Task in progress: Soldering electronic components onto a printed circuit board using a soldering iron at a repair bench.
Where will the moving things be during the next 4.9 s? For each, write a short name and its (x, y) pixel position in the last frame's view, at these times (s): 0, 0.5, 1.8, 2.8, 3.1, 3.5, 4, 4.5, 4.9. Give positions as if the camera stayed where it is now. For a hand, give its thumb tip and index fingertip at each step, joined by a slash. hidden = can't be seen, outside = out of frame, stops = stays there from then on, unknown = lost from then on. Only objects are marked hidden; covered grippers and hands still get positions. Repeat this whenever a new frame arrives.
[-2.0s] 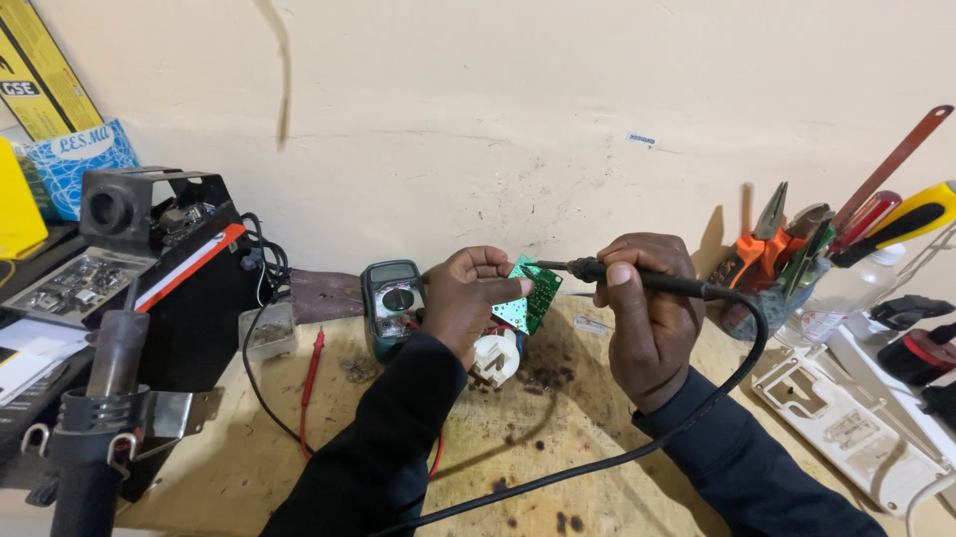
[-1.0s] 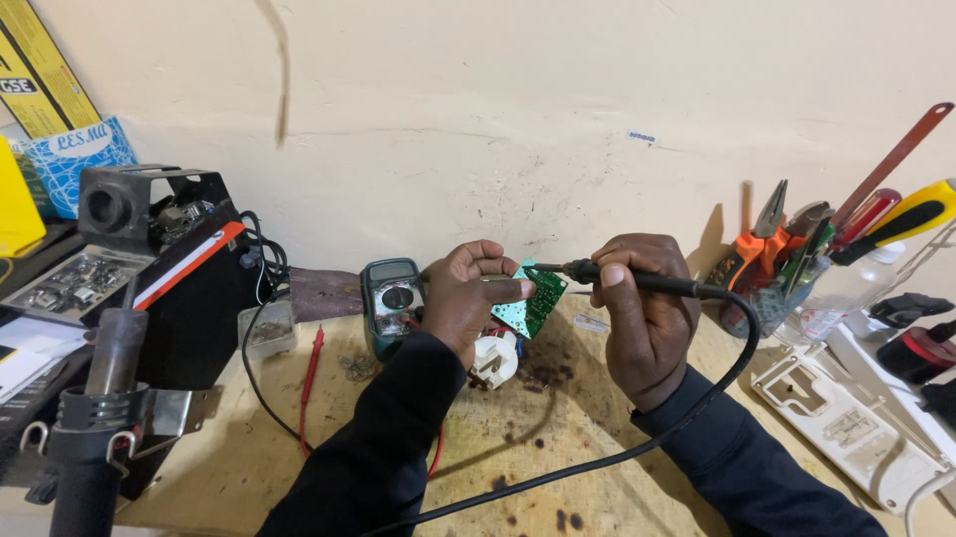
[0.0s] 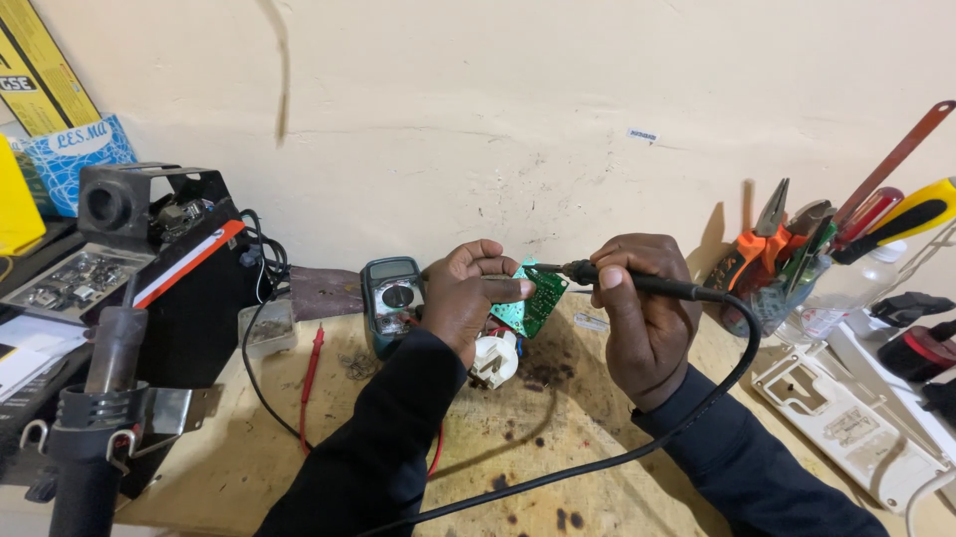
black soldering iron: (624, 279) (626, 277) (640, 268) (607, 292) stops
green circuit board with attached white plug: (532, 298) (533, 298) (532, 284) (530, 265) (537, 256) stops
left hand: (528, 286)/(496, 252) (529, 286)/(495, 251) (531, 287)/(507, 240) (544, 283)/(527, 242) (532, 275)/(529, 254) (530, 269)/(529, 258) (530, 270)/(521, 255) (531, 276)/(524, 246) (529, 277)/(522, 236)
right hand: (616, 267)/(602, 264) (626, 266)/(610, 262) (612, 244)/(625, 248) (584, 265)/(573, 258) (580, 268)/(568, 262) stops

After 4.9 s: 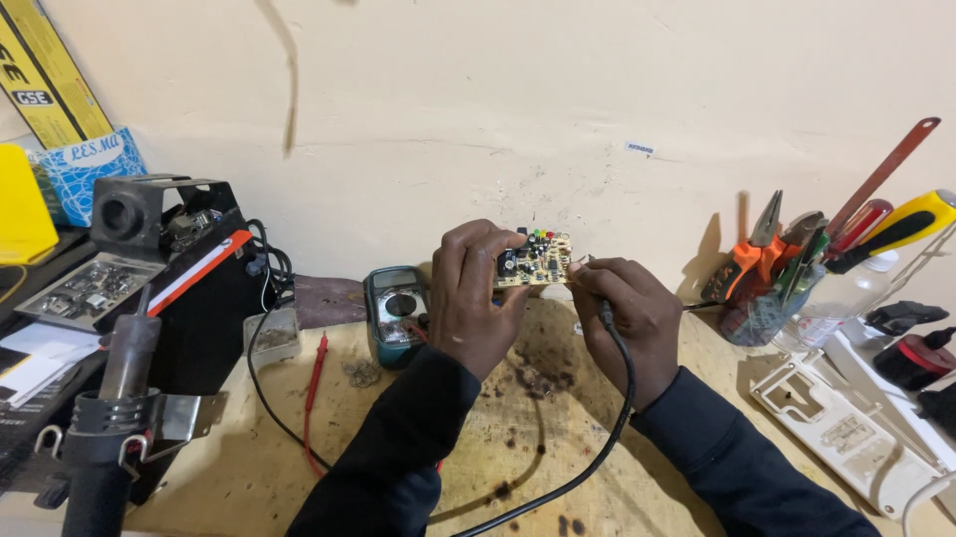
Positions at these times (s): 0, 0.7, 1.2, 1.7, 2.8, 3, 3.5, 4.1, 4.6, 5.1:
black soldering iron: (603, 306) (606, 295) (604, 275) (629, 276) (642, 273) (657, 269) (642, 274) (628, 277) (600, 273) (601, 258)
green circuit board with attached white plug: (532, 261) (530, 256) (482, 234) (497, 253) (504, 252) (553, 301) (575, 360) stops
left hand: (529, 285)/(523, 245) (527, 276)/(518, 242) (474, 234)/(471, 233) (493, 247)/(495, 243) (499, 251)/(494, 232) (549, 312)/(555, 288) (538, 306)/(540, 303) (484, 331)/(475, 336) (497, 304)/(489, 321) (539, 282)/(549, 295)
right hand: (580, 274)/(572, 274) (578, 268)/(574, 262) (575, 263)/(589, 256) (625, 259)/(627, 263) (615, 250)/(625, 252) (628, 247)/(640, 249) (611, 254)/(619, 259) (599, 259)/(601, 264) (577, 270)/(585, 266) (575, 283)/(567, 261)

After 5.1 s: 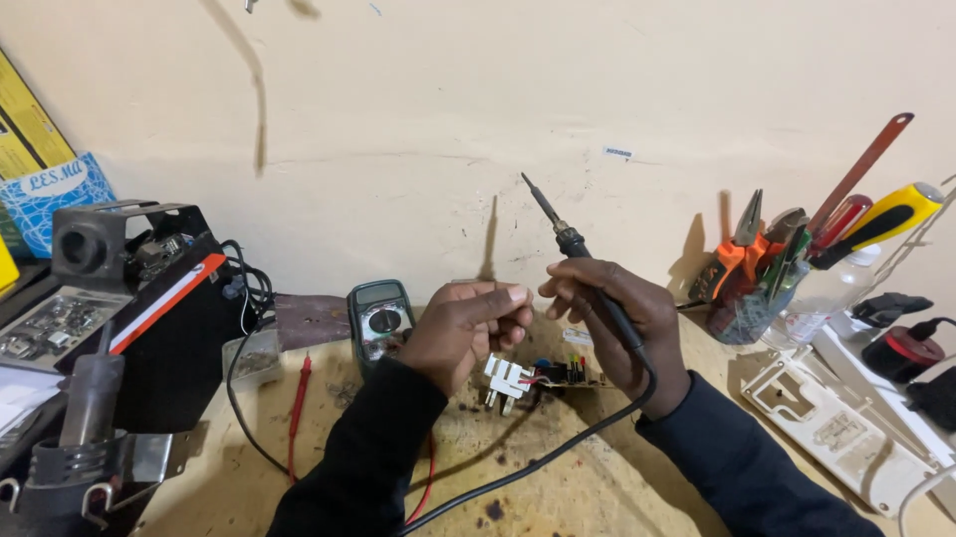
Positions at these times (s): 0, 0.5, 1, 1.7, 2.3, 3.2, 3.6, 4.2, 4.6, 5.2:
black soldering iron: (583, 264) (571, 267) (583, 263) (573, 268) (564, 274) (575, 268) (571, 272) (568, 275) (582, 269) (586, 260)
green circuit board with attached white plug: (566, 373) (566, 373) (566, 373) (566, 373) (566, 373) (566, 373) (566, 373) (566, 373) (566, 374) (556, 353)
left hand: (522, 290)/(534, 302) (529, 297)/(535, 310) (532, 300)/(537, 299) (530, 309)/(534, 312) (543, 314)/(537, 320) (526, 298)/(533, 303) (525, 301)/(531, 306) (527, 307)/(530, 309) (586, 393)/(562, 377) (550, 344)/(547, 327)
right hand: (558, 291)/(548, 268) (545, 302)/(540, 274) (551, 293)/(553, 264) (542, 301)/(538, 278) (542, 314)/(533, 289) (545, 300)/(542, 282) (546, 301)/(537, 278) (543, 302)/(533, 288) (568, 288)/(546, 284) (574, 285)/(551, 273)

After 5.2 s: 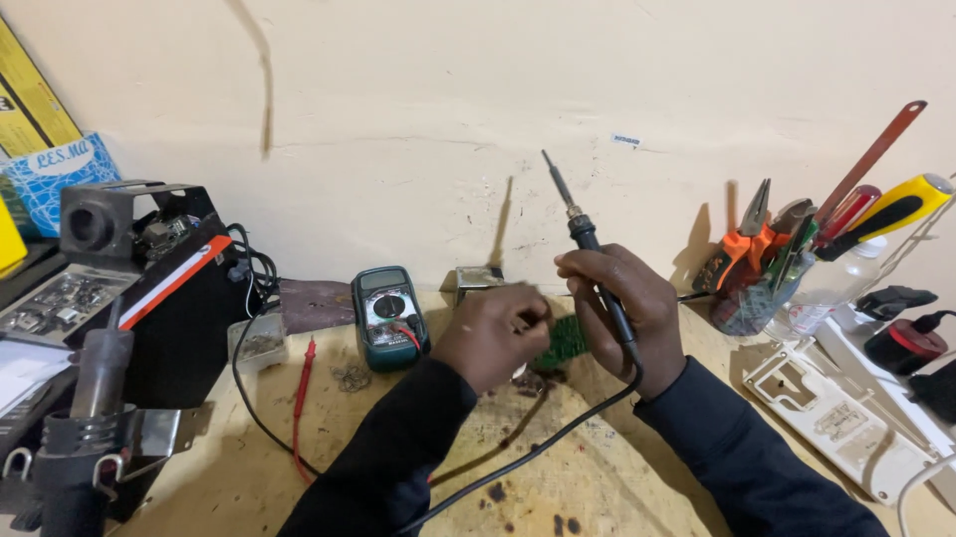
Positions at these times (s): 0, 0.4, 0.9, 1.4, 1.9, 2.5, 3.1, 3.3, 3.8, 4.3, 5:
black soldering iron: (590, 251) (598, 242) (596, 243) (595, 243) (594, 247) (597, 243) (601, 243) (607, 240) (614, 242) (609, 244) (589, 252)
green circuit board with attached white plug: (559, 342) (548, 290) (547, 294) (545, 298) (541, 298) (531, 278) (532, 270) (534, 270) (536, 269) (537, 267) (533, 278)
left hand: (552, 336)/(548, 318) (520, 290)/(518, 282) (520, 288)/(518, 278) (519, 290)/(518, 277) (523, 290)/(521, 283) (522, 298)/(516, 287) (521, 286)/(515, 284) (521, 286)/(518, 282) (521, 286)/(517, 280) (541, 291)/(537, 286) (539, 300)/(534, 302)
right hand: (578, 275)/(555, 263) (563, 278)/(570, 232) (561, 279)/(569, 236) (560, 284)/(569, 242) (558, 286)/(566, 256) (573, 275)/(565, 251) (577, 273)/(567, 250) (573, 277)/(572, 244) (583, 270)/(582, 236) (574, 272)/(572, 246) (560, 284)/(554, 263)

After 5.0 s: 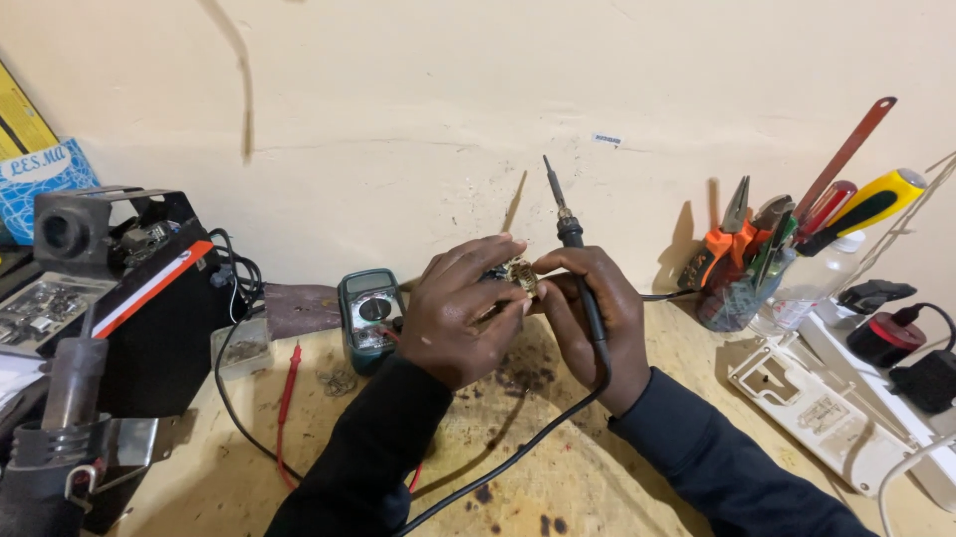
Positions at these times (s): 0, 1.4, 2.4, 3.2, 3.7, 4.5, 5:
left hand: (526, 299)/(521, 301) (516, 306)/(519, 307) (523, 301)/(522, 298) (521, 291)/(518, 289) (503, 280)/(504, 282) (526, 290)/(509, 311) (531, 297)/(511, 324)

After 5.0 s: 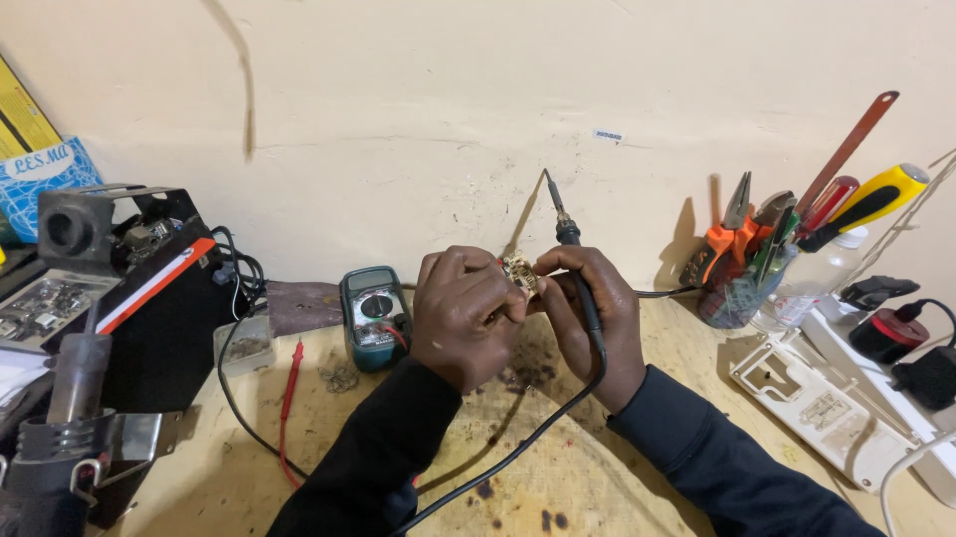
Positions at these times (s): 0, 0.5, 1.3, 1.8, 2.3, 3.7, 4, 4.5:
black soldering iron: (575, 254) (576, 254) (578, 251) (555, 263) (545, 265) (550, 264) (556, 256) (542, 266)
green circuit board with attached white plug: (517, 276) (515, 277) (518, 282) (499, 304) (496, 304) (505, 303) stops
left hand: (531, 293)/(511, 321) (520, 293)/(506, 306) (512, 281)/(505, 283) (515, 295)/(501, 287) (510, 296)/(502, 283) (521, 296)/(514, 282) (515, 291)/(505, 280) (512, 298)/(496, 286)
right hand: (545, 280)/(538, 264) (548, 279)/(542, 262) (554, 279)/(544, 264) (538, 279)/(523, 268) (530, 295)/(513, 291) (533, 295)/(519, 274) (539, 295)/(528, 267) (522, 303)/(510, 268)

